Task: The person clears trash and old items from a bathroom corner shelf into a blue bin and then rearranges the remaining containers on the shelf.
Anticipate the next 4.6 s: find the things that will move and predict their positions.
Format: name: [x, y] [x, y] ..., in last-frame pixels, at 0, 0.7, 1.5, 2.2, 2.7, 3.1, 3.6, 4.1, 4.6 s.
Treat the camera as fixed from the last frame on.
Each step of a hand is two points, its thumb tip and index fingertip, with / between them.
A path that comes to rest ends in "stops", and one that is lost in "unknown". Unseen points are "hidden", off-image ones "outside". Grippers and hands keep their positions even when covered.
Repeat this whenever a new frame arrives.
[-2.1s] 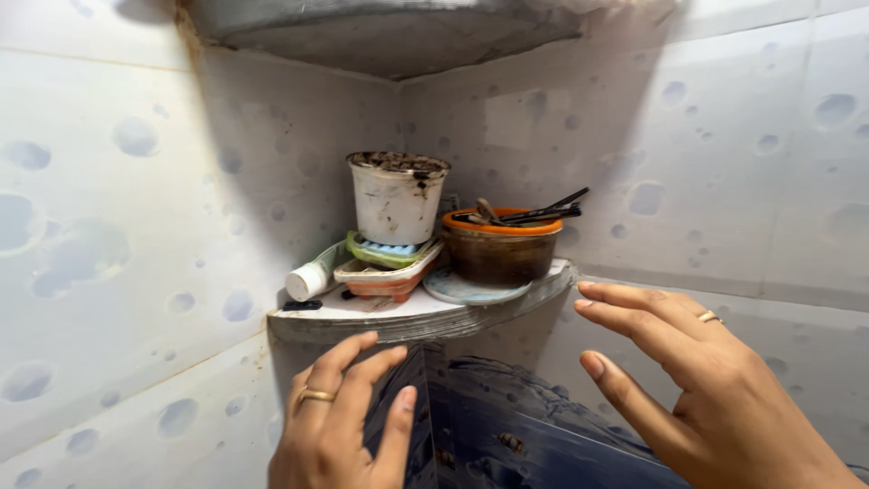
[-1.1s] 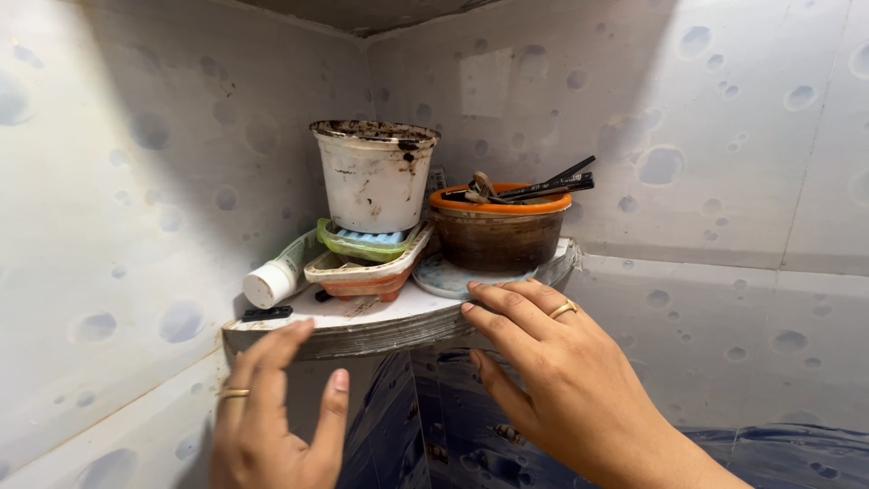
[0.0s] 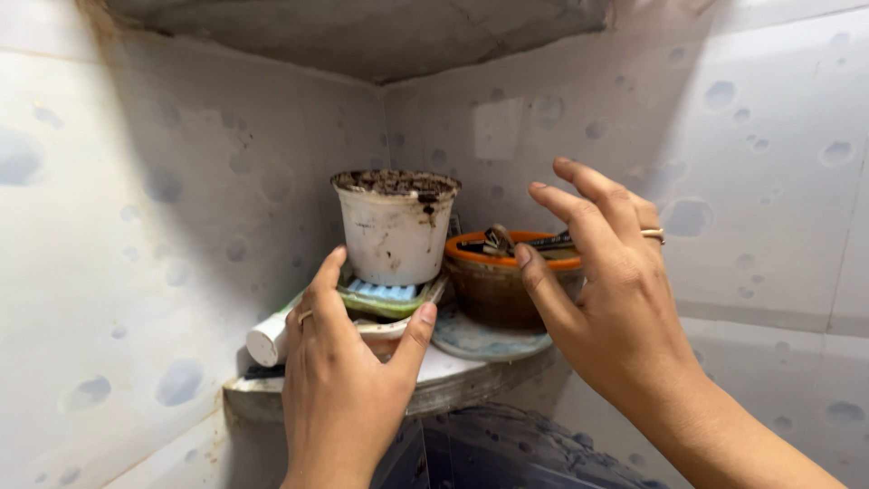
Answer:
stained white plastic cup: [395, 227] [390, 216] [499, 378] outside outside outside hidden hidden hidden
red and silver wrapper: hidden hidden [505, 367] outside outside outside hidden hidden hidden
yellow sachet: hidden hidden [424, 361] outside outside outside outside hidden hidden
left hand: [428, 310]/[329, 245] [430, 248]/[272, 185] [555, 476]/[424, 320] outside outside outside unknown
right hand: [520, 259]/[534, 197] [511, 323]/[514, 248] [689, 331]/[604, 314] outside outside unknown

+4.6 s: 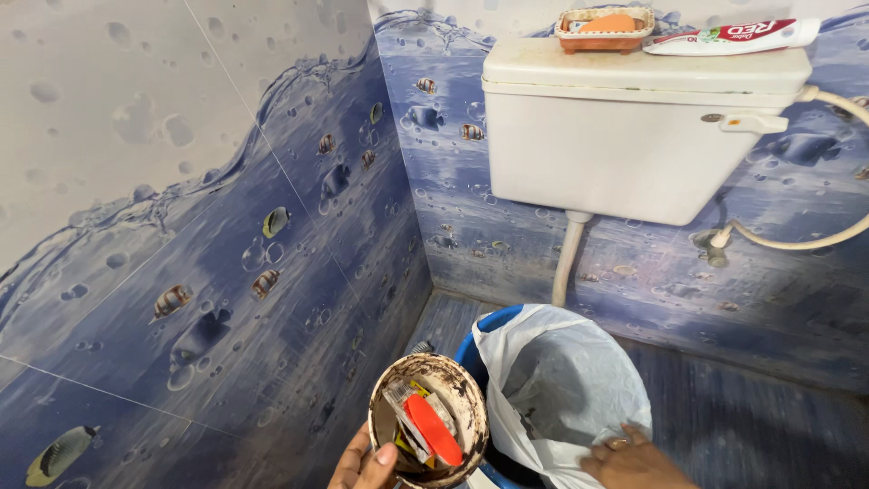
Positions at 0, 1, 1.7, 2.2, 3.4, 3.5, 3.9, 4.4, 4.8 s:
stained white plastic cup: [428, 421] [430, 429] [505, 400] [520, 402] [487, 411] [491, 416] stops
red and silver wrapper: [429, 427] [431, 436] [515, 407] [528, 408] [554, 408] hidden hidden hidden hidden
yellow sachet: [407, 443] hidden hidden hidden [484, 414] [494, 413] [539, 391] [567, 381] hidden
crumpled white tissue: hidden hidden hidden hidden [483, 407] [489, 413] [494, 415] [489, 418] [498, 423]
white plastic bin bag: [563, 390] [567, 407] [602, 401] stops
left hand: [384, 434]/[377, 425] [398, 446]/[381, 426] [499, 414]/[479, 388] [507, 419]/[494, 393] [468, 423]/[449, 410] [480, 429]/[466, 401] [476, 422]/[454, 409] [466, 432]/[454, 408] [478, 437]/[467, 407]
right hand: [548, 434]/[538, 386] [521, 449]/[521, 429] [524, 432]/[526, 402] [540, 444]/[538, 417] [555, 405]/[555, 392] [511, 435]/[517, 409] [559, 395]/[556, 380] [571, 389]/[575, 370] [517, 418]/[516, 406]

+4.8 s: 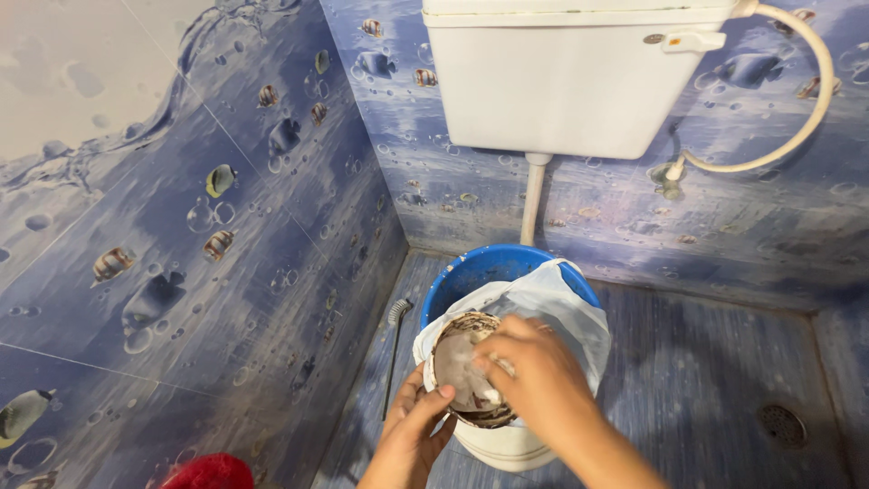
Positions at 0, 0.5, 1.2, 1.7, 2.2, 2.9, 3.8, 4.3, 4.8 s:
stained white plastic cup: [464, 368] [466, 365] [468, 366] [474, 370] [479, 367] [480, 357] [475, 304] [487, 303] [511, 319]
crumpled white tissue: [462, 369] [456, 369] [468, 366] [485, 365] [530, 300] hidden [508, 371] stops
white plastic bin bag: [536, 319] [539, 347] [529, 310] [529, 310] [529, 310] [529, 310] [543, 354] [545, 360] [524, 388]
left hand: [444, 385]/[439, 359] [431, 384]/[432, 358] [458, 388]/[442, 354] [453, 386]/[441, 362] [445, 386]/[437, 366] [472, 387]/[439, 348] [485, 362]/[437, 278] [477, 365]/[481, 290] [485, 374]/[508, 296]
right hand: [482, 364]/[481, 352] [562, 306]/[562, 298] [488, 376]/[489, 353] [504, 343]/[511, 332] [561, 291]/[556, 290] [519, 364]/[531, 379] [604, 316]/[611, 316] [602, 319]/[603, 314] [526, 399]/[522, 285]

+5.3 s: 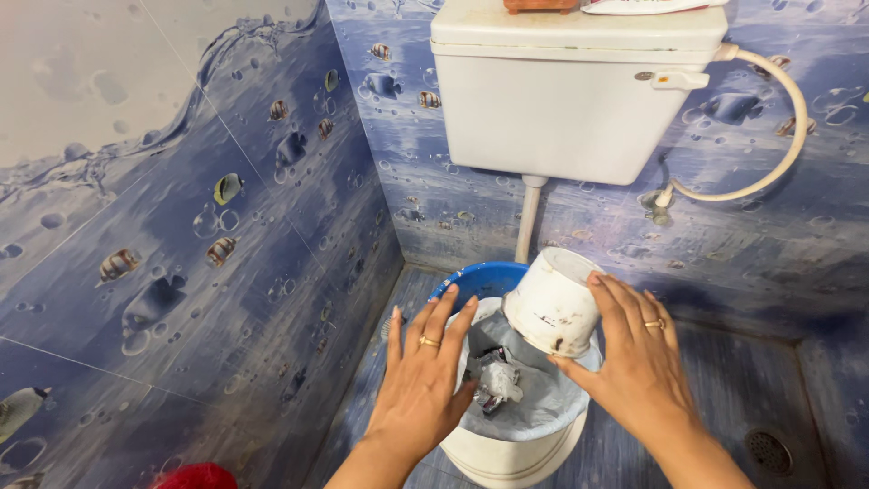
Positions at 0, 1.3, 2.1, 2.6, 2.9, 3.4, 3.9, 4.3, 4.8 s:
stained white plastic cup: [554, 302] [572, 317] [560, 314] [577, 315] [594, 323] [593, 314] [563, 324] [554, 330] [574, 321]
white plastic bin bag: [523, 380] [502, 375] [499, 379] [501, 374] [501, 372] [503, 377] [500, 385] [498, 385] [500, 373]
left hand: [474, 388]/[469, 300] [471, 410]/[453, 351] stops
right hand: [556, 357]/[604, 274] [557, 363]/[622, 293] [556, 360]/[630, 288] [600, 329]/[664, 302] [595, 338]/[663, 307] [651, 324]/[614, 339] [621, 330]/[592, 338] [605, 338]/[606, 339] [561, 361]/[617, 314]

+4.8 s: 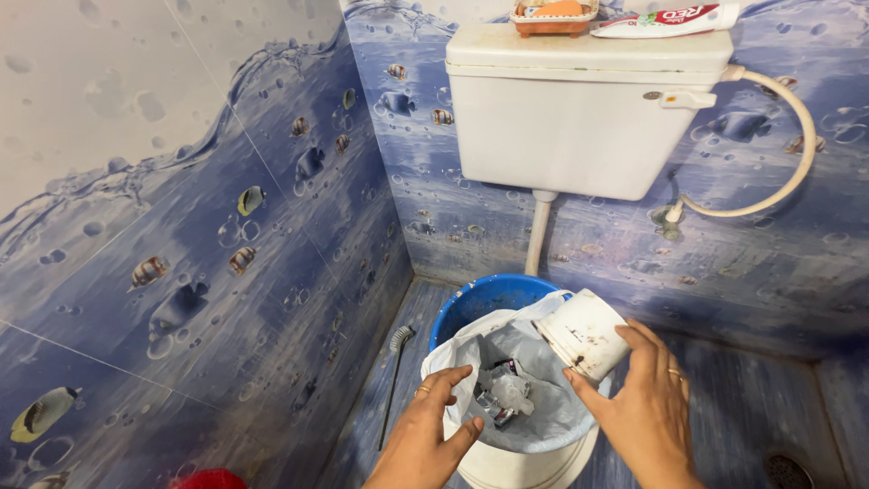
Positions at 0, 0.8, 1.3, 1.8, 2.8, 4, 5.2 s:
stained white plastic cup: [584, 336] [509, 357] [509, 357] [509, 357] [509, 357] [509, 357] hidden
white plastic bin bag: [513, 379] [516, 366] [514, 366] [516, 371] [510, 361] [514, 373] hidden
left hand: [481, 422]/[470, 364] [454, 419]/[439, 365] [478, 416]/[475, 406] [473, 436]/[491, 392] [476, 405]/[466, 441] [475, 429]/[392, 339] unknown
right hand: [572, 376]/[628, 330] [544, 359]/[564, 364] [562, 369]/[560, 366] [570, 374]/[572, 392] [553, 351]/[556, 352] [490, 340]/[538, 263] unknown

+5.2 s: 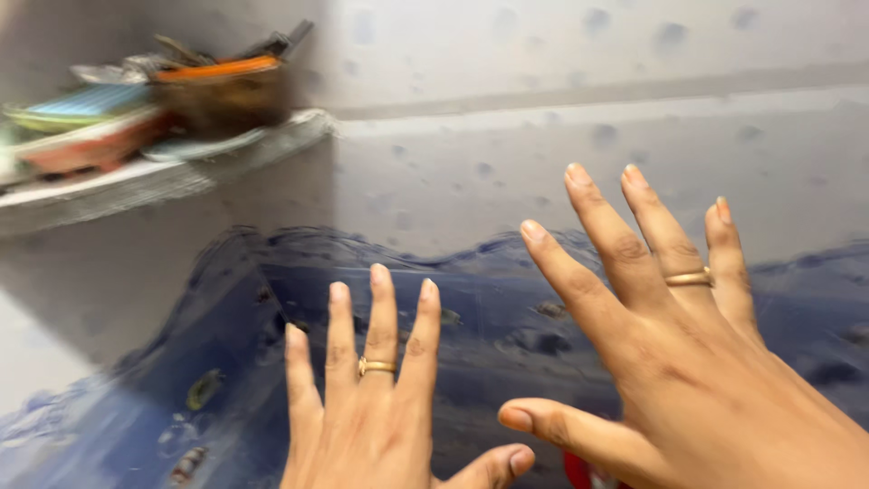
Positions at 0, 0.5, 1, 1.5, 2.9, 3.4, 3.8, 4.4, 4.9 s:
round blue-white lid: [210, 145] [210, 145] [210, 145] [210, 145] [198, 191] [172, 214] [182, 219] [225, 182] [235, 185]
white and green tube: hidden outside outside outside outside outside outside [12, 189] outside
left hand: [521, 460]/[416, 296] [289, 379]/[207, 298] [152, 300]/[88, 247] [147, 254]/[93, 208] [221, 234]/[214, 225] [191, 280]/[178, 268] [176, 263]/[154, 243] [57, 220]/[16, 195] [45, 213]/outside
right hand: [520, 414]/[543, 241] [350, 307]/[363, 203] [280, 206]/[276, 176] [285, 120]/[276, 99] [276, 153]/[258, 114] [295, 164]/[273, 132] [266, 235]/[232, 211] [275, 202]/[253, 184] [285, 204]/[262, 189]

